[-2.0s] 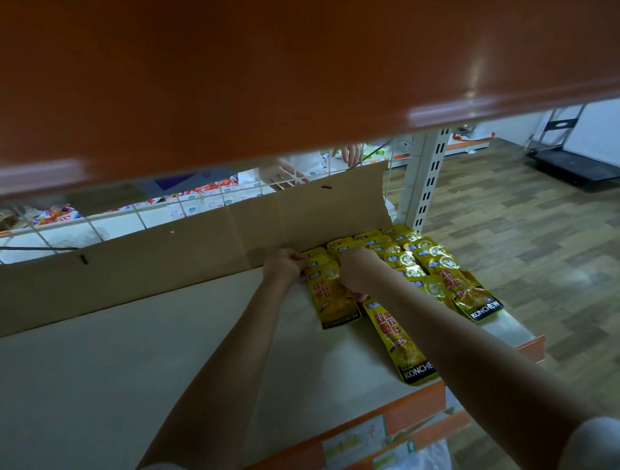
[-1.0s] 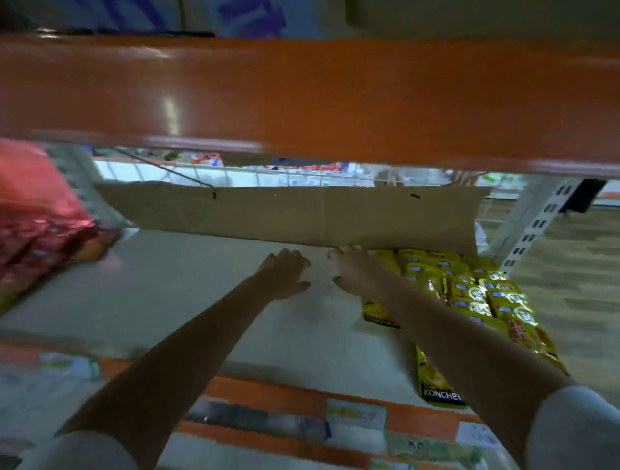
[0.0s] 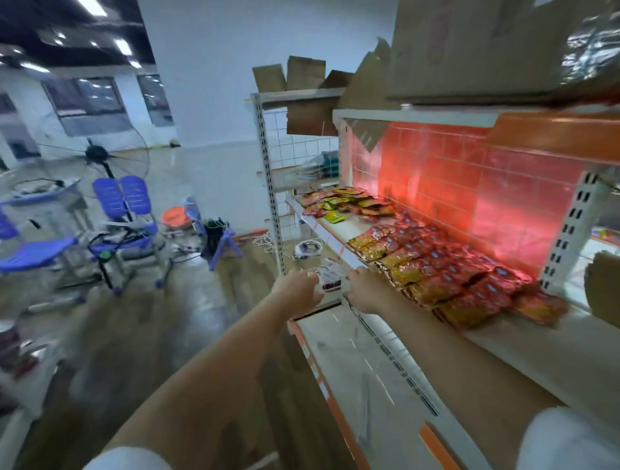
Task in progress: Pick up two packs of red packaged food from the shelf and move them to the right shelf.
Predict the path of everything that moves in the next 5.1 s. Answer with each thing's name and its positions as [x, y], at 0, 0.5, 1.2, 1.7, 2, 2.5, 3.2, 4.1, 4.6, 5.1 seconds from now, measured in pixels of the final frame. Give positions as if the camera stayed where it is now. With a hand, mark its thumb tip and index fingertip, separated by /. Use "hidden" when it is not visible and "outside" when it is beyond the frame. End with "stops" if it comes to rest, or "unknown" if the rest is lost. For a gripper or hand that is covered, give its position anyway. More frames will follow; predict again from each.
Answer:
red KONCHEW snack pack: hidden hidden [312, 194] [312, 194] [315, 194] [313, 194] [314, 183] [320, 206] [334, 239] [366, 280]
red KONCHEW snack pack: hidden hidden [314, 210] [319, 206] [326, 199] [324, 203] [329, 198] [325, 219] [332, 256] [379, 323]
left hand: [324, 292]/[317, 282] [303, 225]/[297, 223] [303, 198]/[306, 197] [310, 207]/[317, 202] [312, 206]/[318, 202] [307, 209]/[317, 202] [322, 178]/[325, 180] [339, 197]/[337, 202] [359, 230]/[358, 235] [396, 272]/[396, 275]
right hand: [347, 289]/[352, 275] [321, 224]/[330, 219] [310, 207]/[325, 210] [317, 206]/[326, 204] [324, 199]/[329, 199] [326, 203]/[331, 202] [324, 199]/[329, 194] [325, 222]/[317, 228] [327, 248]/[338, 269] [376, 317]/[377, 331]

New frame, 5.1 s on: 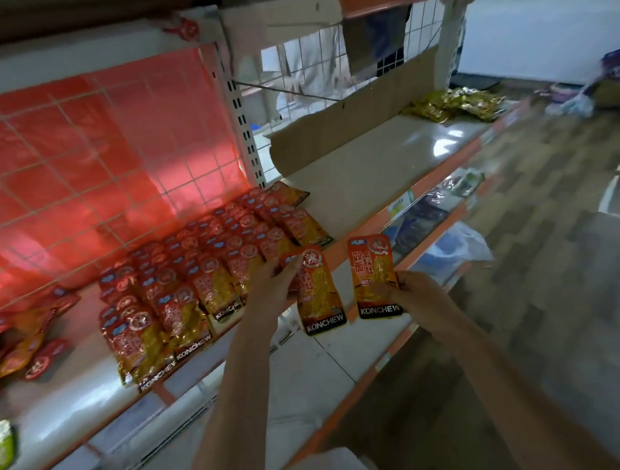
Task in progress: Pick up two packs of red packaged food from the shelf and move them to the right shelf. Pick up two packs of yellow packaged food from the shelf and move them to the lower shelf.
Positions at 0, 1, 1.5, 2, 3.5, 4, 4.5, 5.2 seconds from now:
red KONCHEW snack pack: [315, 291] [301, 194] [292, 190] [286, 193] [279, 177] [279, 177] hidden hidden
red KONCHEW snack pack: [374, 276] [324, 176] [313, 181] [304, 192] [303, 197] stops
left hand: [302, 253]/[304, 255] [287, 183]/[284, 187] [281, 178]/[274, 177] [273, 184]/[270, 190] [289, 195]/[283, 193] [305, 227]/[297, 223] [263, 203]/[248, 201] outside
right hand: [366, 281]/[368, 290] [333, 182]/[330, 186] [322, 186]/[319, 187] [315, 195]/[318, 193] [305, 195]/[317, 194] [301, 200]/[311, 197] [266, 184]/[262, 175] [3, 394]/[4, 361]

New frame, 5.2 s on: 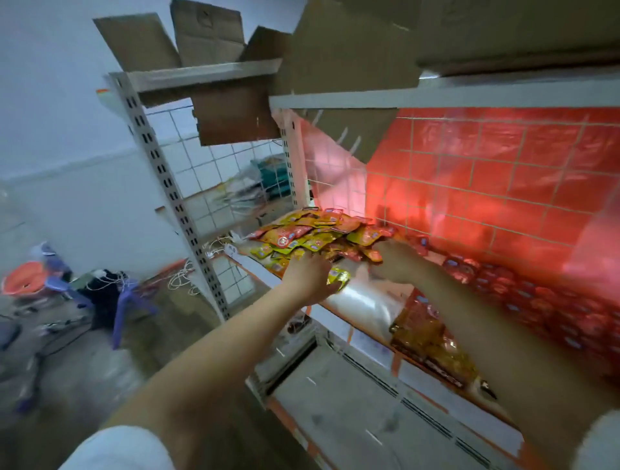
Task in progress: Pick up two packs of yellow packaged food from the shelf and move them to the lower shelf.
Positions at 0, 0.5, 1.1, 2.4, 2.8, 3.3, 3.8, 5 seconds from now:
yellow KONCHEW snack pack: hidden hidden [296, 249] [323, 281] [425, 443] hidden hidden hidden
yellow KONCHEW snack pack: hidden [314, 243] [315, 237] [335, 304] outside hidden hidden hidden
left hand: [339, 280]/[323, 270] [294, 253]/[288, 247] [291, 236]/[300, 231] [335, 255]/[343, 258] [467, 412]/[462, 415] unknown
right hand: [362, 268]/[376, 254] [329, 250]/[323, 236] [323, 256]/[320, 237] [329, 312]/[338, 310] outside unknown

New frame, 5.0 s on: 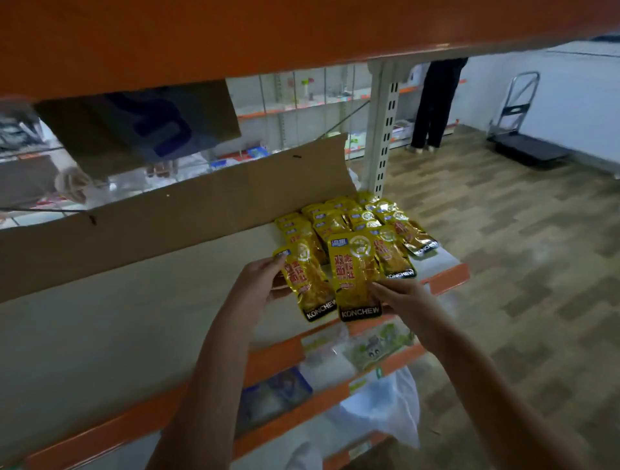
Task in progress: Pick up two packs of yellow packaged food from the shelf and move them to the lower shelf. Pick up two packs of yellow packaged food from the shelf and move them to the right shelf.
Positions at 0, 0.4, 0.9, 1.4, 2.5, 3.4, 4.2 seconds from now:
yellow KONCHEW snack pack: [306, 281] [301, 262] [302, 248] [301, 242] [299, 240] hidden hidden
yellow KONCHEW snack pack: [355, 275] [330, 266] [321, 268] [320, 266] [318, 263] [314, 251] hidden
left hand: [286, 256]/[294, 263] [289, 242]/[289, 237] [296, 240]/[293, 233] [290, 241]/[288, 236] [285, 233]/[283, 234] [75, 430]/[26, 432] unknown
right hand: [366, 286]/[361, 296] [344, 273]/[355, 283] [333, 266]/[338, 262] [335, 261]/[334, 253] [326, 244]/[325, 232] [127, 375]/[100, 361] outside

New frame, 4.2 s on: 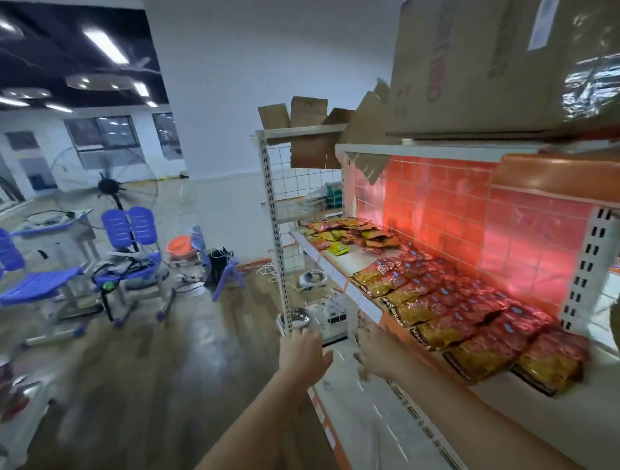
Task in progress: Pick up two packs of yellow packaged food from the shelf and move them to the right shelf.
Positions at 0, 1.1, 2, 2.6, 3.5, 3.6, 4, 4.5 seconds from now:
red KONCHEW snack pack: hidden [366, 227] [366, 227] [353, 210] [338, 227] [338, 228] stops
yellow KONCHEW snack pack: hidden [362, 227] [376, 236] [375, 230] [361, 245] [351, 237] stops
left hand: [330, 349]/[317, 339] [334, 230]/[334, 227] [366, 224]/[357, 226] [354, 214]/[354, 217] [340, 222]/[345, 226] stops
right hand: [351, 351]/[358, 333] [358, 234]/[364, 233] [375, 234]/[393, 235] [377, 226]/[387, 226] [374, 224]/[369, 234] [365, 217]/[358, 227] [364, 217]/[358, 230] [367, 227]/[358, 225]

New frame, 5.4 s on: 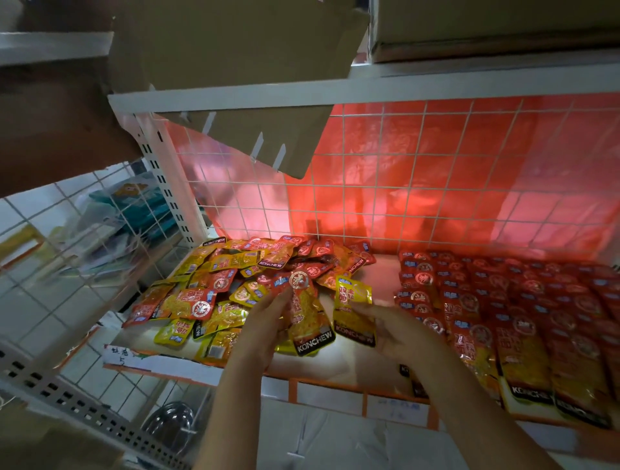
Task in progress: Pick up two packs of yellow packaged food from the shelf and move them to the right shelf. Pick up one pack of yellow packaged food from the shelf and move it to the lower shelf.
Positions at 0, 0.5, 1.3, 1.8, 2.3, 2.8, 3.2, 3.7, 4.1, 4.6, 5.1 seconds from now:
red KONCHEW snack pack: [304, 312] [328, 293] outside outside outside outside outside outside outside outside hidden
yellow KONCHEW snack pack: [354, 311] [377, 307] outside outside outside outside outside outside outside outside outside
left hand: [293, 287]/[301, 291] [320, 266]/[329, 275] outside/[612, 362] outside outside outside outside outside outside outside outside
right hand: [345, 308]/[339, 302] [379, 321]/[370, 310] outside outside outside outside outside outside outside outside outside

